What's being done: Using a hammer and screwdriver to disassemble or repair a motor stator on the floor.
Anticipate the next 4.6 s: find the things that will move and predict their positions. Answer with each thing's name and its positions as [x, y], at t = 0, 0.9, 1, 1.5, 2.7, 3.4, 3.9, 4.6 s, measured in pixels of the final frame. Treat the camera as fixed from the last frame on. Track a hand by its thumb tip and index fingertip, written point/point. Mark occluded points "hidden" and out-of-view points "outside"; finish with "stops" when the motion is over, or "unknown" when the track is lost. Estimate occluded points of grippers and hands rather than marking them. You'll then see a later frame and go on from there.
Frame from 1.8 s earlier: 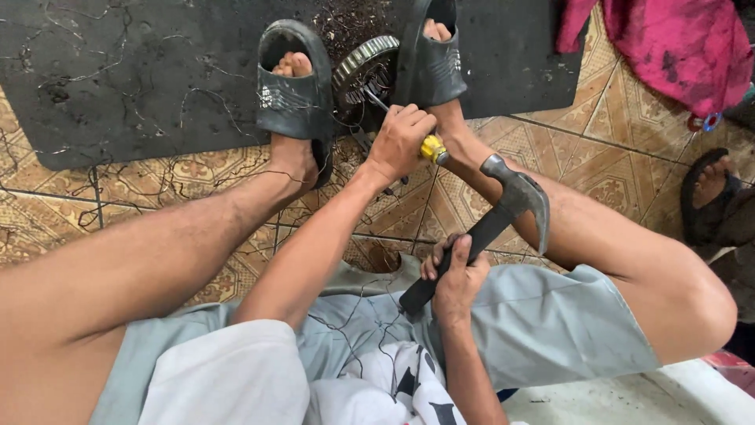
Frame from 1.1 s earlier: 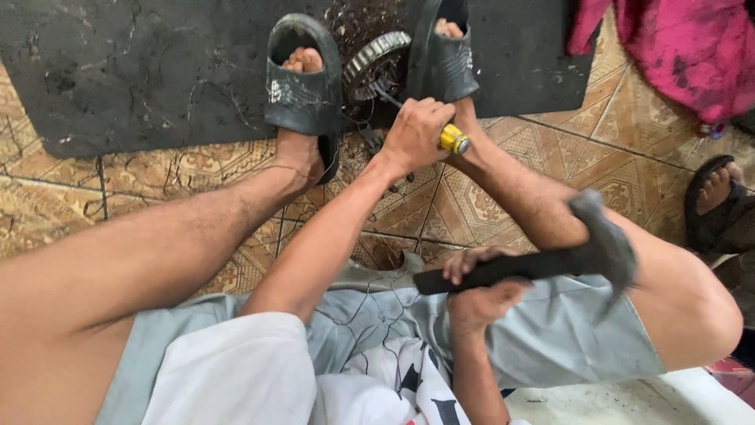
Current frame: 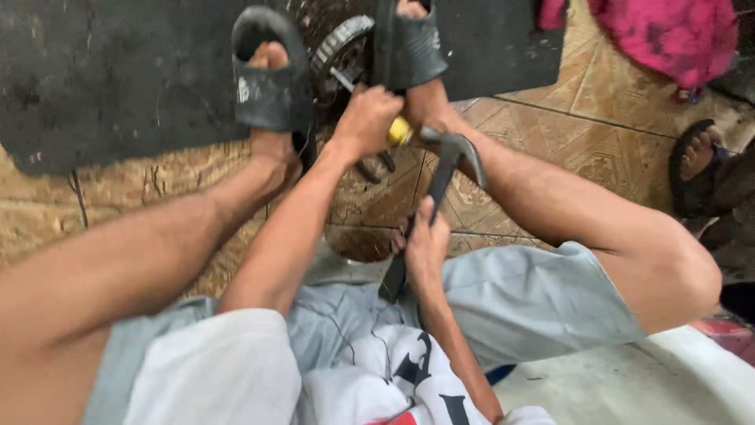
claw hammer with black handle: [438, 189] [485, 227] [486, 226] [483, 232] [528, 253] [483, 225] [540, 306] [514, 281]
yellow-handled screwdriver: [373, 109] [399, 114] [412, 113] [305, 46] [417, 147] [389, 121] [387, 101] [389, 125]
round metal motor stator: [346, 51] [346, 51] [346, 51] [353, 70] stops
left hand: [399, 128]/[403, 113] [427, 138]/[425, 119] [444, 126]/[442, 105] [336, 46]/[335, 36] [437, 167]/[447, 150] [420, 136]/[411, 125] [423, 104]/[411, 101] [411, 134]/[403, 134]
right hand: [445, 213]/[420, 230] [472, 245]/[440, 243] [473, 245]/[440, 242] [459, 253]/[441, 248] [512, 265]/[478, 251] [469, 241]/[442, 243] [463, 287]/[464, 264] [476, 303]/[462, 264]

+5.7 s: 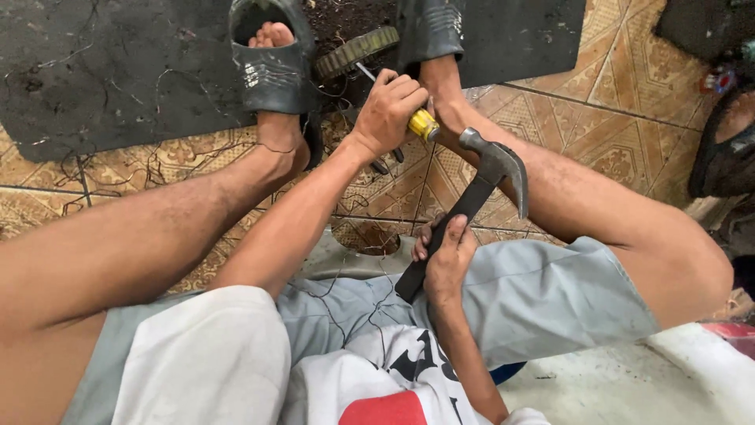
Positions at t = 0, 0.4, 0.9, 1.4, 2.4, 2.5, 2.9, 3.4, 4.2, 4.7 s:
claw hammer with black handle: [470, 202] [469, 199] [477, 208] [474, 206] [492, 229] [455, 185] [491, 227] [490, 227] [442, 198] [490, 247]
yellow-handled screwdriver: [400, 102] [399, 90] [419, 129] [404, 118] [406, 102] [397, 101] [420, 131] [397, 120] [392, 108] [400, 114]
left hand: [430, 104]/[422, 105] [424, 85]/[416, 86] [441, 151]/[448, 143] [428, 142]/[427, 131] [434, 106]/[426, 102] [427, 99]/[420, 97] [446, 129]/[446, 136] [425, 127]/[419, 125] [410, 121]/[413, 120] [421, 129]/[422, 126]
right hand: [461, 219]/[435, 225] [461, 216]/[435, 220] [477, 223]/[442, 233] [472, 224]/[438, 233] [448, 231]/[442, 233] [447, 215]/[433, 223] [470, 246]/[452, 236] [467, 248]/[452, 243] [427, 225]/[413, 231] [450, 256]/[447, 243]

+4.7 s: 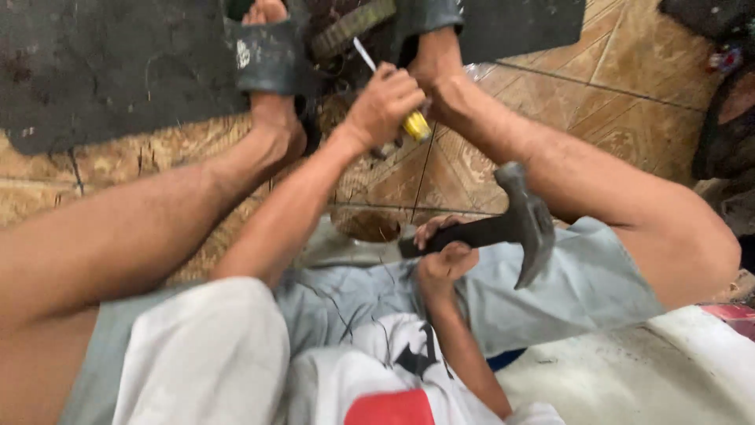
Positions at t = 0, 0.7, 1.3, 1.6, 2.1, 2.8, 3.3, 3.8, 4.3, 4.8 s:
claw hammer with black handle: [486, 230] [469, 204] [469, 204] [469, 202] [465, 199] [464, 196] [459, 193] [458, 192] stops
yellow-handled screwdriver: [390, 91] [393, 75] [392, 92] [388, 90] [380, 97] [386, 89] [387, 86] [383, 83] [387, 79] [398, 91]
left hand: [413, 106]/[414, 103] [426, 72]/[417, 66] [418, 117]/[416, 100] [415, 116]/[408, 103] [391, 131]/[401, 113] [405, 112]/[408, 105] [405, 107]/[408, 103] [404, 101]/[406, 97] [409, 93]/[413, 87] [426, 117]/[421, 104]
right hand: [445, 240]/[441, 227] [452, 225]/[433, 223] [463, 225]/[424, 225] [464, 224]/[426, 224] [460, 219]/[425, 221] [452, 218]/[423, 216] [448, 215]/[420, 212] [448, 214]/[420, 212] [448, 209]/[418, 208] [450, 210]/[412, 216]

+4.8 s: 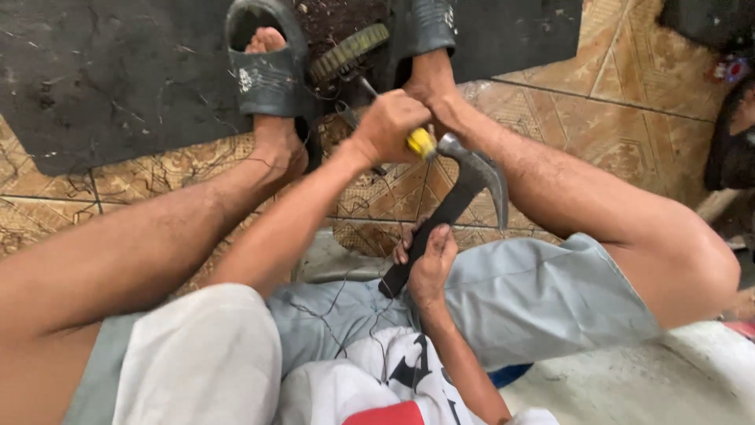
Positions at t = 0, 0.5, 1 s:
yellow-handled screwdriver: [398, 119] [390, 101] [393, 105]
left hand: [424, 142]/[419, 131] [422, 96]/[411, 98] [433, 100]/[423, 107]

